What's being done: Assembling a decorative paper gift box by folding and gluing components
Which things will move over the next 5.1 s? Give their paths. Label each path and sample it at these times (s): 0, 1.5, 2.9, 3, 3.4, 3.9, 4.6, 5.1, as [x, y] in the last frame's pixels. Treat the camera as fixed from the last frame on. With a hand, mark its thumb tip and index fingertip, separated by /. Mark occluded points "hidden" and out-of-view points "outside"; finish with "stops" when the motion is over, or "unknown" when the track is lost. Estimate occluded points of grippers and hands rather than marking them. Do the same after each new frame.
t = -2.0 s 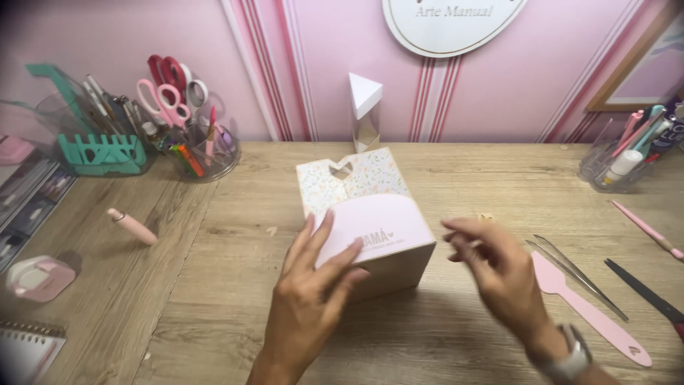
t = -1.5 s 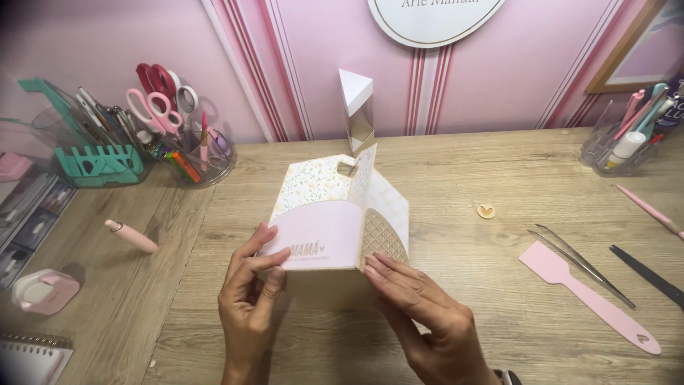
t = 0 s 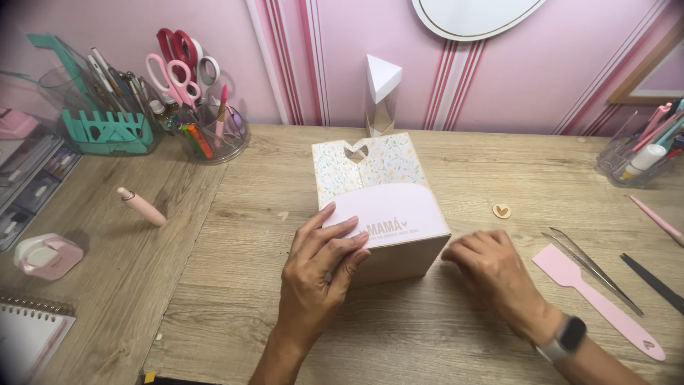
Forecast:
floral paper gift caddy with MAMÁ label: [379, 212] [387, 208] [374, 195] [384, 205] [379, 210] [386, 211] stops
left hand: [365, 254]/[366, 238] [305, 241]/[316, 235] [353, 274]/[320, 200] [346, 272]/[325, 202] [354, 279]/[318, 210] [341, 226]/[315, 259] [333, 203]/[315, 238] [324, 210]/[306, 243]
right hand: [451, 265]/[445, 256] [441, 208]/[460, 235] [362, 315]/[352, 221] [373, 344]/[325, 343] [448, 251]/[438, 247] [461, 210]/[483, 237] [447, 188]/[476, 219] [449, 197]/[480, 228]

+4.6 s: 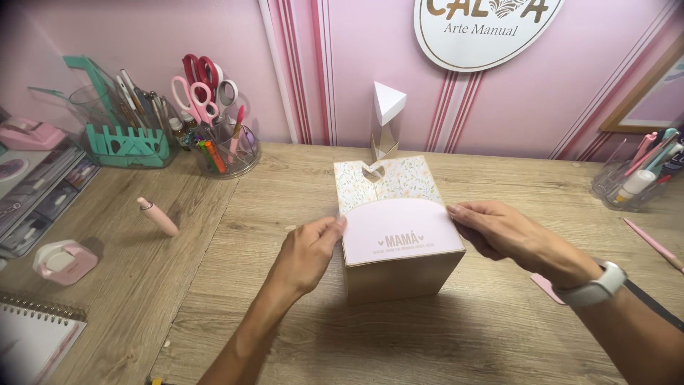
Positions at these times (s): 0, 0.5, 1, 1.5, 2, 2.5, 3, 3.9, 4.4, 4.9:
floral paper gift caddy with MAMÁ label: [395, 227] [393, 230] [394, 227] [393, 235] [413, 205] [413, 244] [414, 237] [415, 239] [399, 236] [394, 221]
left hand: [341, 217]/[324, 249] [334, 223]/[316, 254] [349, 247]/[335, 273] [343, 255]/[339, 275] [353, 302]/[346, 298] [356, 310]/[349, 310] [353, 302]/[348, 302] [356, 302]/[344, 308] [372, 311]/[356, 286] [329, 249]/[330, 231]
right hand: [448, 206]/[476, 235] [450, 214]/[480, 244] [452, 240]/[479, 258] [453, 253]/[480, 280] [476, 292]/[484, 295] [453, 312]/[466, 313] [444, 308]/[448, 303] [451, 310]/[463, 318] [460, 237]/[436, 217] [462, 304]/[434, 283]

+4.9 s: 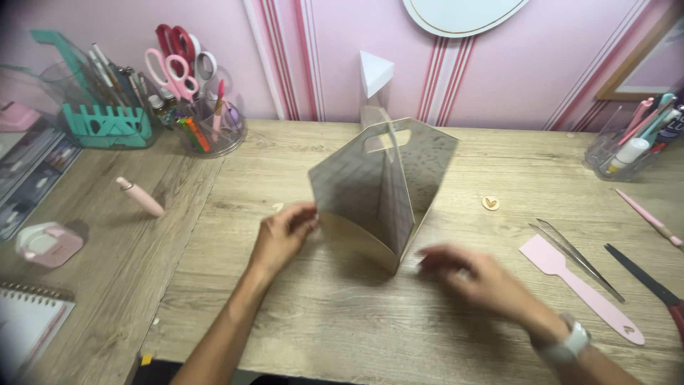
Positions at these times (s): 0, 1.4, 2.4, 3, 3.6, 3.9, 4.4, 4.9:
left hand: [316, 224]/[317, 206] [336, 256]/[335, 255] [346, 204]/[324, 227] [342, 204]/[323, 222] [343, 188]/[327, 213] [334, 196]/[331, 190] [343, 236]/[342, 225] [350, 237]/[339, 237]
right hand: [448, 275]/[421, 255] [431, 253]/[437, 257] [445, 206]/[479, 224] [450, 207]/[475, 223] [446, 184]/[464, 210] [446, 186]/[466, 210] [448, 239]/[446, 218] [443, 240]/[448, 219]

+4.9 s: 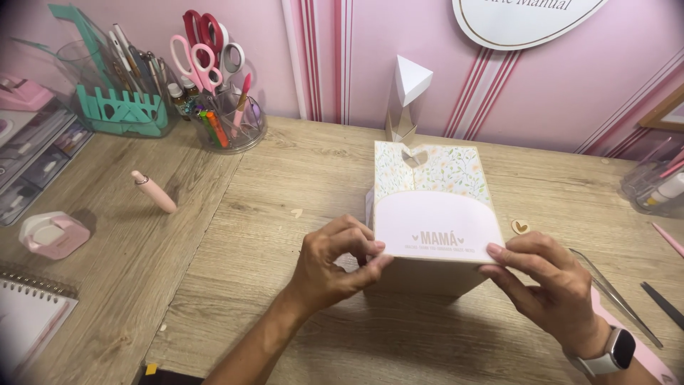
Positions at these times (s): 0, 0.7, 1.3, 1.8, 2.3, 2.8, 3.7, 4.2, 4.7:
floral paper gift caddy with MAMÁ label: [433, 221] [434, 224] [437, 224] [432, 219] [432, 210] [435, 218] [432, 218] [419, 210] [443, 153]
left hand: [386, 261]/[375, 261] [332, 242]/[343, 218] [385, 256]/[381, 248] [292, 257]/[294, 249] [382, 278]/[376, 278] [298, 260]/[303, 255] [376, 216]/[368, 247] [363, 192]/[377, 212] [363, 129]/[391, 164]
right hand: [485, 271]/[495, 250] [487, 279]/[495, 250] [469, 278]/[483, 264] [420, 272]/[421, 208] [458, 305]/[391, 261] [577, 281]/[564, 297] [500, 221]/[509, 251] [487, 221]/[463, 210] [510, 194]/[482, 186]

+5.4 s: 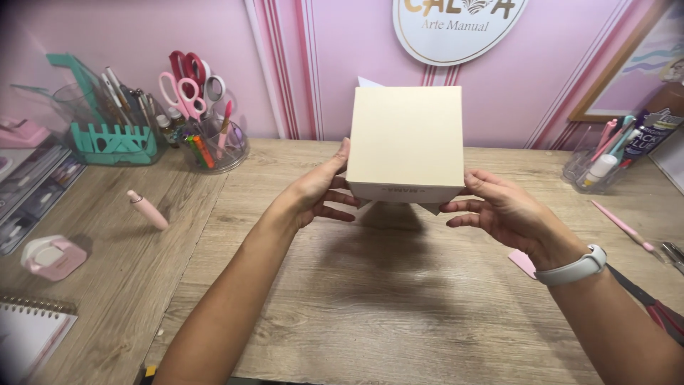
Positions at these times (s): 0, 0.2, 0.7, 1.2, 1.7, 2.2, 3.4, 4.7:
floral paper gift caddy with MAMÁ label: [405, 150] [409, 142] [419, 175] [402, 203] [406, 205] [404, 204] [363, 166] [368, 150]
clear triangular box with white lid: [369, 82] [369, 82] [369, 82] [369, 82] [369, 82] [369, 82] [440, 189] [423, 205]
small round tag with gold heart: [477, 213] [477, 213] [477, 213] [477, 213] [477, 213] [477, 213] hidden [437, 266]
left hand: [349, 134]/[355, 163] [348, 139]/[360, 160] [367, 212]/[362, 190] [356, 185]/[335, 158] [360, 204]/[350, 185] [399, 168]/[420, 131] [359, 114]/[364, 92] [441, 276]/[440, 246]
right hand: [465, 175]/[447, 177] [468, 174]/[449, 172] [476, 179]/[453, 169] [447, 173]/[429, 163] [453, 195]/[439, 182] [478, 108]/[473, 100] [439, 223]/[431, 181] [446, 263]/[463, 247]

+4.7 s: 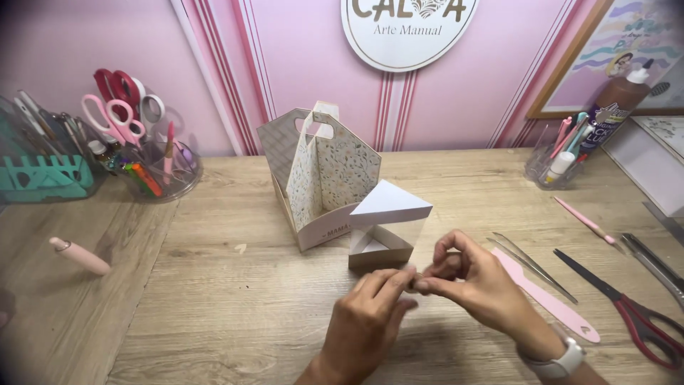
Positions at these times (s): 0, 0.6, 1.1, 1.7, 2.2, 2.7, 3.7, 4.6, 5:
small round tag with gold heart: [413, 284] [399, 233] [398, 231] [390, 316] [389, 318] [392, 320] [388, 320] [391, 325] [389, 309]
small white glue bottle with yellow tip: [559, 167] [559, 167] [559, 167] [576, 159] [448, 312] [436, 311] [428, 329] [437, 318] [592, 148]
left hand: [416, 300]/[413, 269] [404, 236]/[392, 224] [402, 234]/[391, 221] [397, 330]/[390, 282] [383, 331]/[388, 296] [383, 333]/[388, 300] [376, 334]/[382, 297] [382, 337]/[385, 296] [399, 321]/[366, 278]
right hand: [422, 283]/[438, 263] [430, 256]/[447, 243] [482, 249]/[491, 234] [562, 160]/[575, 162] [441, 315]/[439, 301] [428, 312]/[429, 302] [414, 330]/[419, 320] [425, 321]/[430, 302] [581, 140]/[598, 145]

